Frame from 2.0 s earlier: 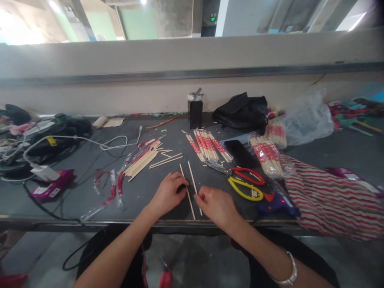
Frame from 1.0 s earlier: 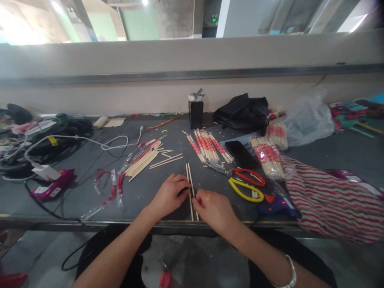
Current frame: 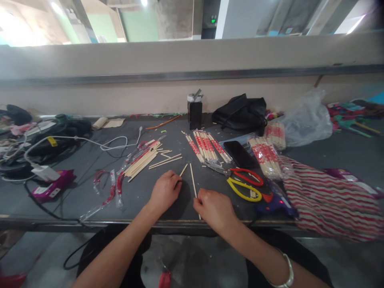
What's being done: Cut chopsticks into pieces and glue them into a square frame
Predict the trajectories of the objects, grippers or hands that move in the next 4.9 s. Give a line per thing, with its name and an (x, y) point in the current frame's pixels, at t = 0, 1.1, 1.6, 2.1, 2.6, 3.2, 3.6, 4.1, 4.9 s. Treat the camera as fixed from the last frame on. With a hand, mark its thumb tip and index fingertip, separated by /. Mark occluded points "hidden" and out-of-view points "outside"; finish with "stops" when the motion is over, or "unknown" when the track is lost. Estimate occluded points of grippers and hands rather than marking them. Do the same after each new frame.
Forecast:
red and yellow handled scissors: (238, 180) (238, 180) (238, 180) (238, 180) (238, 180) (238, 180) (234, 180) (236, 181) (199, 188)
wooden chopstick: (179, 178) (189, 185) (196, 190) (204, 169) (191, 180) (167, 157) (173, 157) (170, 157) (179, 163)
wooden chopstick: (166, 163) (166, 163) (166, 163) (166, 163) (166, 163) (166, 163) (168, 165) (171, 169) (180, 170)
left hand: (179, 182)/(183, 182) (185, 182)/(191, 181) (190, 184)/(192, 185) (190, 177)/(190, 181) (193, 180)/(194, 180) (162, 163)/(164, 166) (165, 166)/(165, 170) (176, 167)/(176, 157) (185, 168)/(189, 162)
right hand: (199, 198)/(201, 202) (198, 207)/(200, 206) (214, 202)/(213, 202) (220, 169)/(218, 166) (197, 180)/(193, 178) (237, 174)/(235, 173) (241, 184)/(236, 173) (234, 186)/(235, 171) (189, 194)/(197, 174)

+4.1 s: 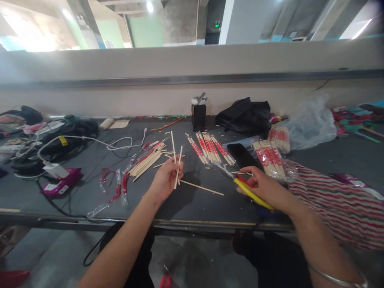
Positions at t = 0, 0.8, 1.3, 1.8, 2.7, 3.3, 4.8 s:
red and yellow handled scissors: (240, 182) (205, 187) (205, 189) (223, 188) (235, 172) (231, 188) (226, 188)
wooden chopstick: (175, 158) (184, 163) (186, 160) (183, 162) (200, 167) (204, 173) (201, 186)
wooden chopstick: (178, 168) (187, 169) (187, 166) (185, 168) (199, 170) (203, 176) (207, 186)
left hand: (181, 167)/(181, 158) (189, 168)/(193, 162) (192, 170)/(196, 166) (188, 169)/(192, 165) (197, 183)/(201, 179) (196, 188)/(200, 187) (192, 181)/(207, 178)
right hand: (238, 187)/(239, 173) (193, 194)/(201, 175) (196, 194)/(200, 179) (212, 193)/(215, 182) (222, 172)/(225, 165) (217, 186)/(214, 174) (209, 191)/(207, 182)

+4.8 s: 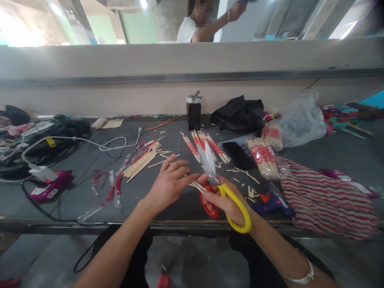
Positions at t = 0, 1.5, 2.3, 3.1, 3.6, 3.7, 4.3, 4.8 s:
red and yellow handled scissors: (218, 188) (209, 189) (218, 192) (217, 195) (220, 190) (219, 189) (210, 191) (215, 192)
wooden chopstick: (196, 186) (183, 165) (177, 168) (191, 170) (202, 173) (202, 173) (192, 174) (196, 174)
wooden chopstick: (199, 186) (186, 171) (181, 167) (192, 172) (204, 177) (203, 178) (194, 176) (198, 176)
left hand: (187, 181)/(202, 177) (190, 171)/(189, 173) (185, 174)/(183, 179) (185, 185)/(182, 193) (191, 186)/(191, 194) (191, 187)/(191, 194) (185, 186)/(190, 185) (190, 188)/(199, 178)
right hand: (203, 191)/(201, 182) (193, 193)/(196, 178) (205, 193)/(206, 186) (206, 197)/(207, 194) (207, 190)/(203, 188) (208, 191)/(204, 188) (205, 193)/(196, 186) (208, 194)/(198, 186)

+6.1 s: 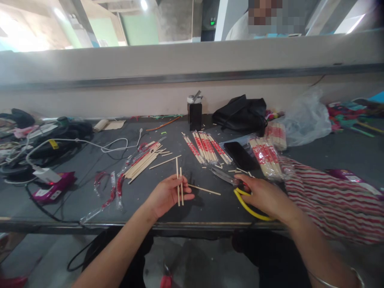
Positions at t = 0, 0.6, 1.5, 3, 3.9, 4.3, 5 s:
red and yellow handled scissors: (239, 189) (249, 192) stops
wooden chopstick: (178, 182) (191, 181) (172, 174) (163, 172) (165, 179) stops
wooden chopstick: (197, 187) (197, 187) (182, 174) (223, 207) (205, 179) (209, 174) (205, 174)
wooden chopstick: (182, 186) (195, 189) (210, 180) (208, 188) (203, 179) (203, 187) (201, 188)
left hand: (184, 179)/(186, 181) (197, 180)/(199, 184) (169, 182)/(169, 185) (161, 171)/(163, 171) (203, 188)/(204, 186) (205, 201)/(207, 202) (204, 199)/(204, 198)
right hand: (245, 194)/(235, 178) (194, 196)/(193, 197) (212, 190)/(215, 193) (211, 187)/(215, 193) (203, 183)/(203, 183) (201, 191)/(197, 189) (200, 190)/(197, 191)

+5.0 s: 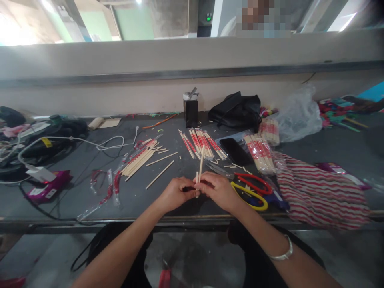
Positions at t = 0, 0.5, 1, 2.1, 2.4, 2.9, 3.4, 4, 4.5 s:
red and yellow handled scissors: (241, 186) (241, 186) (236, 182) (231, 195) (225, 197) (223, 199) (221, 198) (221, 194) (214, 195)
wooden chopstick: (200, 169) (199, 169) (173, 157) (189, 173) (197, 183) (198, 185) (198, 184) (198, 183) (191, 183)
wooden chopstick: (197, 183) (196, 183) (180, 171) (183, 189) (190, 196) (189, 200) (188, 197) (189, 195) (183, 196)
left hand: (200, 193)/(200, 192) (200, 192)/(199, 193) (187, 173)/(187, 174) (190, 198)/(188, 199) (196, 207)/(192, 210) (194, 210)/(189, 213) (184, 206)/(184, 212) (185, 204)/(183, 209) (181, 203)/(175, 209)
right hand: (196, 184)/(193, 185) (195, 184)/(192, 185) (230, 179)/(229, 166) (217, 197)/(211, 185) (211, 201)/(206, 188) (210, 203)/(206, 187) (210, 202)/(202, 186) (210, 198)/(201, 185) (213, 201)/(207, 199)

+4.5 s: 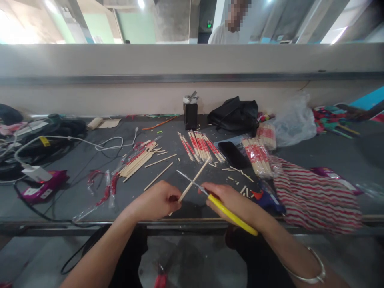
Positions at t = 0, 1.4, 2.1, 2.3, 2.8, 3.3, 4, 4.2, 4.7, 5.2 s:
red and yellow handled scissors: (212, 198) (239, 183) stops
wooden chopstick: (158, 177) (158, 177) (158, 177) (160, 173) (171, 174) (165, 175) (172, 178) (174, 177) (158, 160) (154, 157)
wooden chopstick: (190, 186) (183, 188) (185, 185) (188, 187) (196, 190) (190, 189) (190, 188) (196, 188) stops
wooden chopstick: (181, 198) (182, 187) (175, 185) stops
left hand: (179, 205)/(174, 211) (187, 191)/(186, 174) (176, 180)/(177, 172) (164, 174)/(163, 171) (173, 175)/(170, 178) (167, 176)/(164, 177) (175, 177)/(173, 180) (176, 178)/(174, 181) (161, 164)/(159, 165) (160, 163)/(162, 165)
right hand: (211, 204)/(205, 202) (217, 180)/(217, 171) (187, 186)/(189, 188) (189, 188)/(192, 192) (195, 187)/(200, 194) (189, 186)/(193, 189) (192, 183)/(194, 186) (198, 184)/(200, 187) (207, 177)/(209, 182) (223, 174)/(224, 177)

